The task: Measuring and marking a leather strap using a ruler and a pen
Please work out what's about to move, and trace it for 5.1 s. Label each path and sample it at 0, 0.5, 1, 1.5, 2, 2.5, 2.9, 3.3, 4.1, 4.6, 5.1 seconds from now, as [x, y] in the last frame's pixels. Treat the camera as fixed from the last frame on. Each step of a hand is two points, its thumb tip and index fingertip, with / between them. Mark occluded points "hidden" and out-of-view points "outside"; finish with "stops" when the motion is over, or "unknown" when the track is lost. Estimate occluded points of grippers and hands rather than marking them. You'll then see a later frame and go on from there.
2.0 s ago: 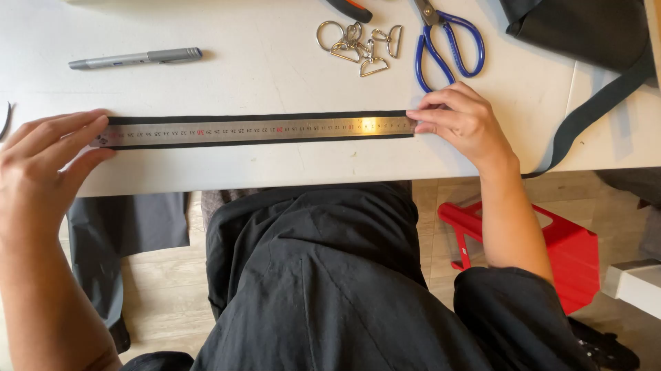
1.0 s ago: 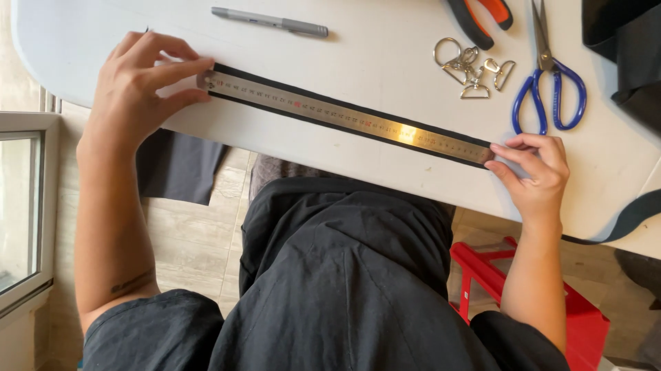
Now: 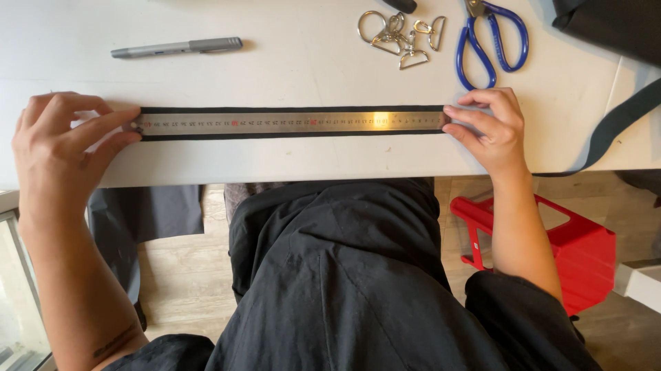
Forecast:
left hand: [138, 127]/[128, 110] [146, 133]/[128, 116] [146, 131]/[130, 116] [139, 131]/[132, 112] [149, 129]/[128, 113] [147, 127]/[129, 109] [139, 129]/[128, 111] [125, 131]/[120, 114] [126, 130]/[122, 115] [140, 134]/[121, 112] [143, 128]/[121, 115]
right hand: [443, 121]/[447, 109] [441, 125]/[447, 110] [440, 128]/[448, 111] [443, 141]/[458, 105] [442, 135]/[447, 117] [443, 129]/[447, 115] [444, 140]/[454, 112] [441, 140]/[452, 116] [446, 135]/[452, 117] [443, 131]/[448, 115] [441, 131]/[448, 114]

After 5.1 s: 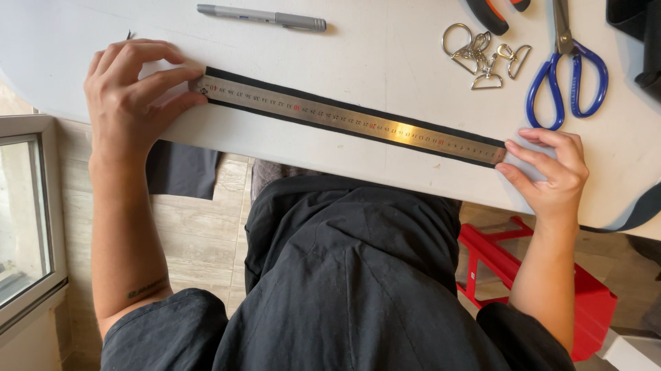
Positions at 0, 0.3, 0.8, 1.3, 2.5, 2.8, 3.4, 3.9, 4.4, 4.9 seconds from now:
gray marker pen: [262, 16] [262, 16] [262, 16] [262, 16] [262, 16] [302, 34] [479, 274] [639, 194] [564, 141] [557, 137]
silver-gray pen cap: [212, 9] [212, 9] [212, 9] [212, 9] hidden hidden hidden [470, 239] [493, 200] [491, 198]
left hand: [212, 86]/[195, 69] [210, 90]/[199, 65] [202, 86]/[191, 64] [194, 87]/[188, 67] [229, 26]/[220, 2] [261, 61]/[273, 65] [455, 260]/[440, 239] [463, 248]/[443, 227] [485, 208]/[464, 190] [484, 203]/[464, 186]
right hand: [498, 159]/[510, 144] [500, 159]/[510, 143] [507, 165]/[520, 137] [515, 152]/[518, 142] [528, 156]/[529, 142] [522, 175]/[526, 166] [458, 276]/[460, 258] [640, 189]/[608, 178] [536, 139]/[529, 136] [521, 139]/[522, 138]

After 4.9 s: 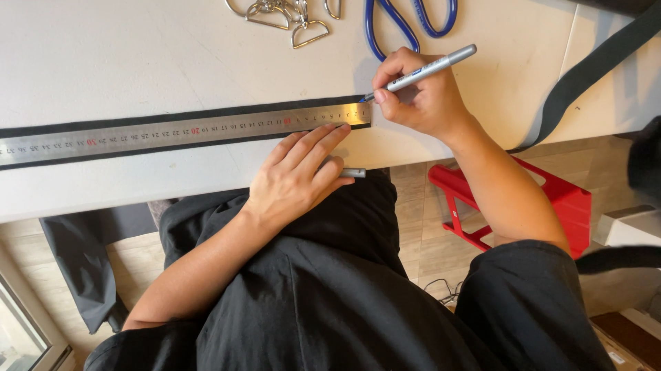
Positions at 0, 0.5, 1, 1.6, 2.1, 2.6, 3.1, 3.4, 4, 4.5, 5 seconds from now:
gray marker pen: [418, 74] [417, 76] [419, 77] [423, 75] [412, 75] [409, 77] [406, 77] [408, 75] [415, 73] [402, 78] [489, 90]
right hand: [375, 92]/[379, 89] [373, 93]/[378, 90] [374, 93]/[378, 89] [375, 90]/[380, 89] [365, 88]/[369, 84] [361, 93]/[367, 93] [360, 91]/[365, 94] [362, 90]/[368, 90] [364, 88]/[371, 89] [356, 94]/[361, 94] [458, 82]/[451, 81]

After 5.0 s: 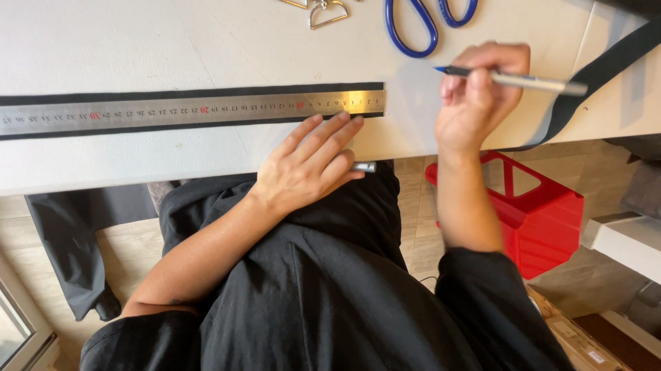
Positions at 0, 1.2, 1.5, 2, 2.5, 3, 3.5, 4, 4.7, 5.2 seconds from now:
gray marker pen: [510, 79] [482, 201] [455, 207] [442, 203] [427, 214] [410, 227] [336, 218] [343, 200] [432, 58] [417, 68]
silver-gray pen cap: [364, 167] hidden hidden hidden [310, 221] [318, 227] [300, 207] [294, 188] [314, 156] [313, 154]
left hand: [368, 173]/[343, 157] outside/[341, 370] outside/[312, 369] outside [313, 233]/[326, 216] [327, 240]/[334, 222] [310, 213]/[309, 196] [299, 197]/[297, 179] [327, 162]/[306, 150] [325, 158]/[304, 149]
right hand: [482, 69]/[473, 68] [491, 203]/[459, 182] [458, 210]/[433, 188] [438, 208]/[418, 188] [444, 227]/[415, 210] [413, 237]/[389, 221] [299, 233]/[300, 217] [306, 202]/[308, 196] [380, 68]/[383, 61] [370, 79]/[375, 73]

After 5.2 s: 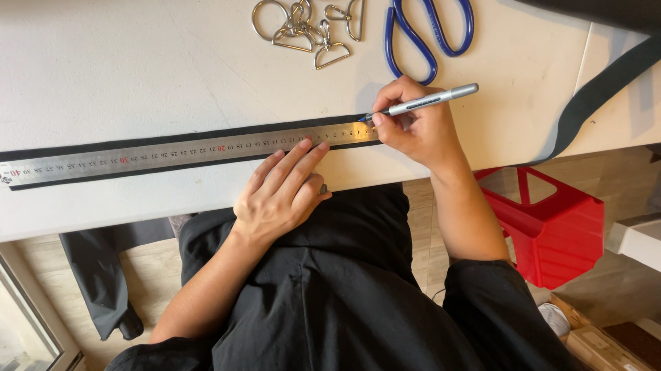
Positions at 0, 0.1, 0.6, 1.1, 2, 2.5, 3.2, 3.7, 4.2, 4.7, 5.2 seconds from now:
steel ruler: [196, 150] [196, 150] [196, 150] [196, 150] [196, 150] [196, 150] [193, 146] [201, 146] [210, 171] [220, 208] [210, 158]
gray marker pen: [418, 103] [421, 101] [515, 74] [502, 80] [344, 258] [302, 257] outside outside outside stops
silver-gray pen cap: [323, 190] [324, 188] [324, 189] [323, 188] [308, 251] [274, 251] outside outside outside stops
left hand: [335, 194]/[315, 184] [334, 195]/[315, 184] [333, 195]/[312, 186] [333, 197]/[315, 183] [323, 265]/[324, 253] [283, 263]/[297, 265] outside outside [76, 229]/[25, 196] [115, 241]/[83, 218] [79, 182]/[53, 162]
right hand: [375, 115]/[379, 109] [377, 112]/[382, 108] [490, 66]/[472, 82] [467, 75]/[463, 77] [309, 281]/[310, 257] [299, 281]/[297, 251] [303, 153]/[305, 132] [307, 152]/[308, 135] [310, 177]/[316, 177] [330, 201]/[323, 177] [329, 168]/[330, 144]

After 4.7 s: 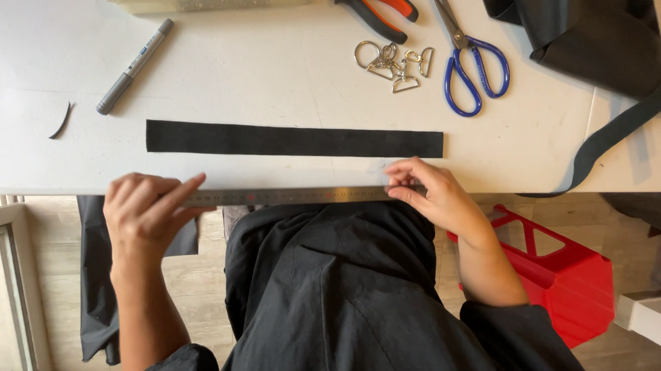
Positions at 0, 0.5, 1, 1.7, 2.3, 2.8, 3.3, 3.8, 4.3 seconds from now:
steel ruler: [289, 196] [289, 153] [291, 144] [294, 151] [502, 195] [445, 168] [401, 178] [413, 141] [409, 144]
short black leather strap: [294, 141] [294, 141] [294, 141] [294, 141] [294, 141] [286, 150] [301, 142] [301, 163] [304, 163]
left hand: [212, 202]/[198, 176] [198, 150]/[188, 129] [195, 144]/[186, 130] [204, 148]/[187, 135] [356, 230]/[346, 227] [326, 190]/[317, 150] [326, 188]/[308, 154] [306, 180]/[304, 169] [311, 180]/[307, 163]
right hand: [390, 194]/[387, 173] [393, 166]/[399, 145] [393, 155]/[398, 139] [404, 162]/[415, 146] [479, 211]/[456, 182] [449, 204]/[460, 177] [406, 198]/[404, 176] [418, 147]/[406, 136] [420, 147]/[406, 140]

